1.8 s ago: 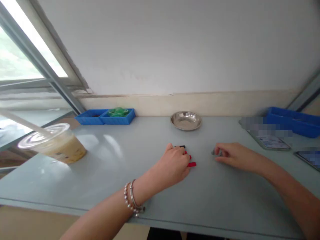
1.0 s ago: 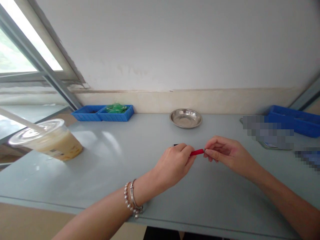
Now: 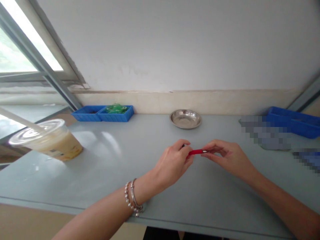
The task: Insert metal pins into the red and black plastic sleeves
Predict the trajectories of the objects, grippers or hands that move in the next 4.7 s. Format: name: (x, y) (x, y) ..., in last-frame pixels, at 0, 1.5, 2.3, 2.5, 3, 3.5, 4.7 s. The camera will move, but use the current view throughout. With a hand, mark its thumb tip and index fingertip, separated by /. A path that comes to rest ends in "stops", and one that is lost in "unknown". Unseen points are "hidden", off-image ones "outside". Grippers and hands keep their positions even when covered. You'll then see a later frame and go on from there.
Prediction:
red pen sleeve: (195, 152) (196, 152) (196, 153) (194, 157) (190, 165) stops
metal pen tip: (205, 151) (205, 150) (205, 152) (203, 155) (198, 164) stops
left hand: (194, 156)/(193, 153) (193, 156)/(192, 151) (193, 157)/(193, 154) (192, 161)/(191, 156) (191, 167)/(187, 157) (183, 160)/(179, 157) (187, 157)/(185, 157)
right hand: (203, 155)/(202, 152) (204, 152)/(205, 156) (203, 153)/(204, 157) (212, 144)/(217, 148) (214, 152)/(211, 151) (208, 150)/(206, 150) (203, 153)/(201, 153)

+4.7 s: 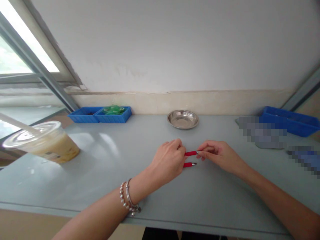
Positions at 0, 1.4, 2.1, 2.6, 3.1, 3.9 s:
red pen sleeve: (190, 153) (191, 153) (191, 149) (185, 159) stops
metal pen tip: (198, 153) (200, 151) (199, 147) (191, 158) stops
left hand: (183, 157)/(182, 157) (186, 156)/(184, 155) (185, 152)/(182, 152) (179, 158)/(175, 157) (181, 158)/(179, 157) (176, 157)/(173, 152)
right hand: (199, 153)/(198, 153) (199, 153)/(199, 156) (225, 128)/(226, 132) (263, 122)/(262, 126) (216, 148)/(220, 149) (212, 150)/(212, 151)

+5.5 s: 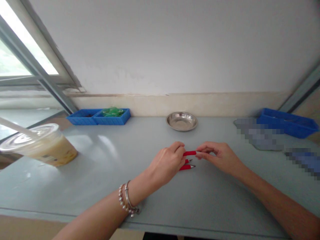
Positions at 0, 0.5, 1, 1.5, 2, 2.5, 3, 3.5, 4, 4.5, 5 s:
red pen sleeve: (190, 153) (190, 153) (190, 154) (178, 154) (180, 160) stops
black pen sleeve: hidden hidden hidden hidden (176, 154) (179, 151) (188, 154) (190, 154) (190, 153) (190, 153) (179, 154)
metal pen tip: (198, 153) (198, 151) (199, 153) (185, 151) (187, 158) stops
metal pen tip: hidden hidden hidden (212, 150) (212, 147) (206, 147) (197, 153) (198, 153) (198, 153) (198, 153) (186, 155)
left hand: (185, 158)/(183, 156) (185, 158)/(184, 156) (186, 159)/(184, 156) (174, 155)/(173, 155) (173, 153)/(175, 152) (175, 154)/(174, 153) (182, 157)/(182, 155) (182, 157)/(183, 156) (182, 156)/(183, 154) (183, 156)/(183, 154) (174, 154)/(172, 152)
right hand: (197, 154)/(196, 156) (198, 153)/(199, 157) (197, 156)/(199, 159) (209, 145)/(209, 145) (211, 150)/(210, 150) (205, 149)/(204, 148) (197, 155)/(197, 153) (197, 154)/(197, 155) (197, 152)/(198, 157) (196, 153)/(200, 160) (212, 145)/(213, 142)

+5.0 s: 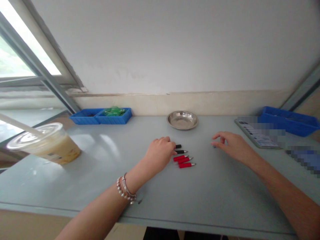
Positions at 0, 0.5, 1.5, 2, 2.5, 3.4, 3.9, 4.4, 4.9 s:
black pen sleeve: (178, 146) (175, 146) (188, 146) (189, 145) stops
metal pen tip: (214, 147) (212, 140) (197, 145) (198, 145) stops
left hand: (174, 152)/(172, 150) (171, 147)/(170, 146) (181, 148)/(181, 146) (182, 149)/(182, 147) stops
right hand: (212, 142)/(213, 140) (213, 142)/(212, 142) (196, 149)/(197, 146) (197, 147)/(198, 146) (197, 149)/(197, 147) (198, 147)/(197, 149) (198, 148)/(198, 146) (200, 147)/(203, 154) (198, 149)/(202, 154)

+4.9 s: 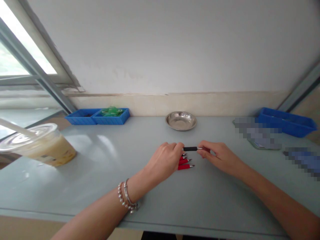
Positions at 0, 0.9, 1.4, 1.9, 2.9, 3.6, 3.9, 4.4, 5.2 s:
red pen sleeve: (184, 167) (184, 167) (184, 167) (184, 167) (184, 167) (182, 166) (182, 162) (183, 158) (191, 149)
black pen sleeve: (190, 149) (191, 150) (191, 148) (192, 149) (176, 148) (176, 149) (176, 147) (179, 145) (179, 145)
metal pen tip: (192, 165) (192, 165) (192, 165) (192, 165) (192, 165) (190, 164) (189, 161) (190, 157) (199, 149)
metal pen tip: (199, 148) (200, 150) (199, 147) (199, 149) (183, 147) (183, 151) (183, 148) stops
left hand: (182, 153)/(181, 151) (182, 153)/(182, 152) (182, 152)/(181, 150) (182, 152)/(182, 151) (171, 149)/(169, 150) (177, 150)/(172, 149) (178, 149)/(173, 149) (180, 151)/(176, 146) (185, 153)/(182, 152)
right hand: (197, 151)/(202, 156) (197, 148)/(207, 160) (197, 150)/(202, 155) (198, 148)/(202, 158) (196, 151)/(200, 157) (189, 166)/(189, 167) (188, 162)/(189, 163) (190, 159)/(190, 160) (197, 148)/(200, 158)

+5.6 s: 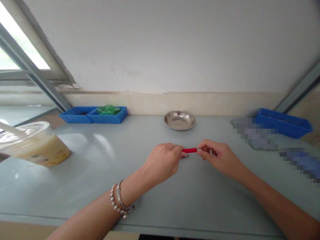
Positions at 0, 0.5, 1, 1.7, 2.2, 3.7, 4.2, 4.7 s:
red pen sleeve: (190, 151) (191, 151) (192, 152) (191, 152) (189, 158) (182, 169) stops
red pen sleeve: hidden hidden hidden hidden hidden (184, 155) (188, 150) (190, 151)
metal pen tip: hidden hidden hidden hidden hidden (193, 154) (197, 148) hidden
left hand: (184, 154)/(181, 155) (187, 154)/(183, 157) (189, 156)/(184, 161) (188, 156)/(185, 158) (184, 160)/(180, 163) (181, 156)/(177, 150) (184, 153)/(178, 154) (186, 156)/(182, 155)
right hand: (197, 152)/(198, 153) (198, 150)/(200, 154) (198, 150)/(201, 151) (198, 149)/(200, 151) (207, 149)/(207, 151) (194, 154)/(192, 155) (196, 149)/(197, 156) (197, 148)/(202, 159)

